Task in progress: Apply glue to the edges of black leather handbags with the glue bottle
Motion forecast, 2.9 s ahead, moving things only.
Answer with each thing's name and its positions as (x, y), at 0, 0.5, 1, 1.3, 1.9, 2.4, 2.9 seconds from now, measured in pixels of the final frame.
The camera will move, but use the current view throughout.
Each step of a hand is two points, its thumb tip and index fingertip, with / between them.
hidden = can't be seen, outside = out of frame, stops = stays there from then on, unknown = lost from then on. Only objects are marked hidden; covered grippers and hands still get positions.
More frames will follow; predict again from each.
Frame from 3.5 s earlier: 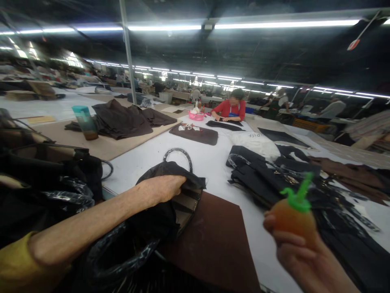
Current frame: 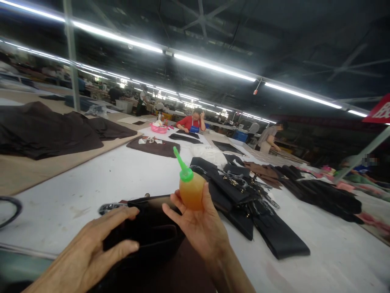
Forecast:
glue bottle with green nozzle: (191, 189) (189, 183) (194, 183) (193, 183) (192, 183) (190, 184) (155, 177)
black leather handbag: (146, 236) (137, 239) (137, 238) (139, 236) (139, 234) (141, 234) (130, 238)
left hand: (131, 240)/(137, 216) (132, 213)/(129, 218) (127, 206)/(125, 199) (110, 234)/(126, 223) (106, 220)/(101, 219) (125, 205)/(117, 205) (121, 219)/(129, 209)
right hand: (213, 183)/(189, 184) (204, 176)/(190, 177) (204, 175)/(195, 173) (203, 175)/(194, 173) (203, 174)/(193, 173) (200, 175)/(191, 174) (165, 166)/(143, 182)

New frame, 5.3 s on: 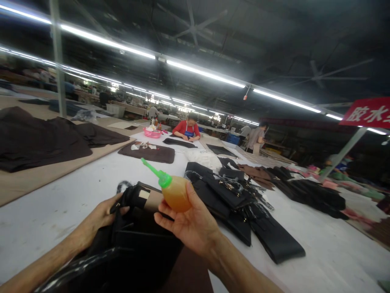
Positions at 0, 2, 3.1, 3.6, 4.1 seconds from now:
glue bottle with green nozzle: (175, 192) (188, 243) (191, 236) (188, 238) (189, 240)
black leather handbag: (134, 244) outside hidden outside outside
left hand: (135, 207)/(136, 201) (107, 248)/(111, 249) unknown
right hand: (188, 180)/(169, 189) (190, 251)/(195, 223) (190, 242)/(195, 217) (189, 241)/(193, 220) (190, 241)/(193, 221)

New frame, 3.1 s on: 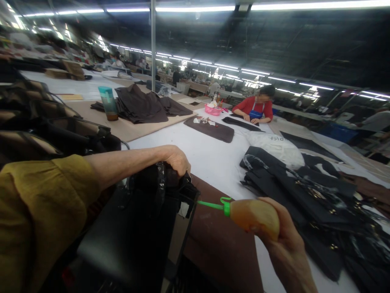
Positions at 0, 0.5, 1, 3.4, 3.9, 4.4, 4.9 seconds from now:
glue bottle with green nozzle: (251, 216) (246, 216) (247, 218) (241, 233) (236, 213) (228, 206) (229, 214)
black leather handbag: hidden (145, 230) (146, 231) (164, 197) (167, 192) (165, 198) (163, 208)
right hand: (251, 220)/(260, 202) (248, 218)/(254, 202) (249, 219)/(254, 204) (246, 232)/(244, 221) (239, 213)/(244, 204) (230, 206)/(235, 196) (231, 211)/(232, 205)

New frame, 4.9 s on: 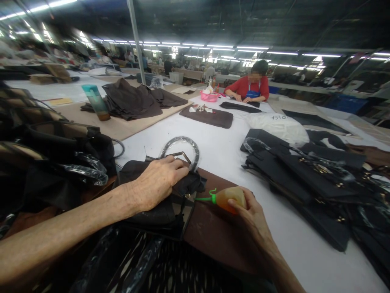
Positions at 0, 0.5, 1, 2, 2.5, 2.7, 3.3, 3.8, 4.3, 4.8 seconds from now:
glue bottle with green nozzle: (230, 199) (229, 196) (230, 205) (229, 209) (228, 216) (230, 220) (231, 243) (235, 259) (235, 256) (235, 267)
black leather handbag: (158, 202) (157, 207) (154, 212) (153, 216) stops
left hand: (171, 180)/(185, 178) (166, 186)/(183, 183) (168, 194)/(182, 188) (162, 202)/(182, 190) (161, 203)/(182, 190) (160, 202)/(182, 190) (161, 202)/(182, 191) (164, 200)/(182, 190) stops
right hand: (231, 197)/(233, 190) (229, 195)/(233, 187) (232, 201)/(232, 196) (230, 204)/(231, 200) (229, 210)/(230, 206) (230, 214)/(231, 210) (231, 236)/(229, 227) (236, 251)/(232, 241) (237, 247)/(232, 242) (236, 258)/(232, 255)

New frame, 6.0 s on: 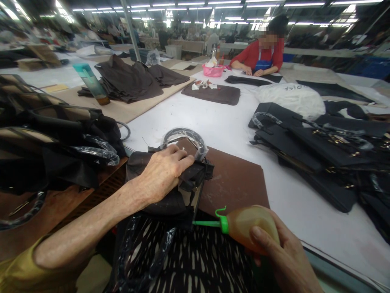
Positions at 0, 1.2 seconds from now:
glue bottle with green nozzle: (251, 228) (237, 186)
left hand: (177, 171)/(193, 163) (179, 158)/(190, 157)
right hand: (252, 220)/(253, 211) (236, 188)/(247, 176)

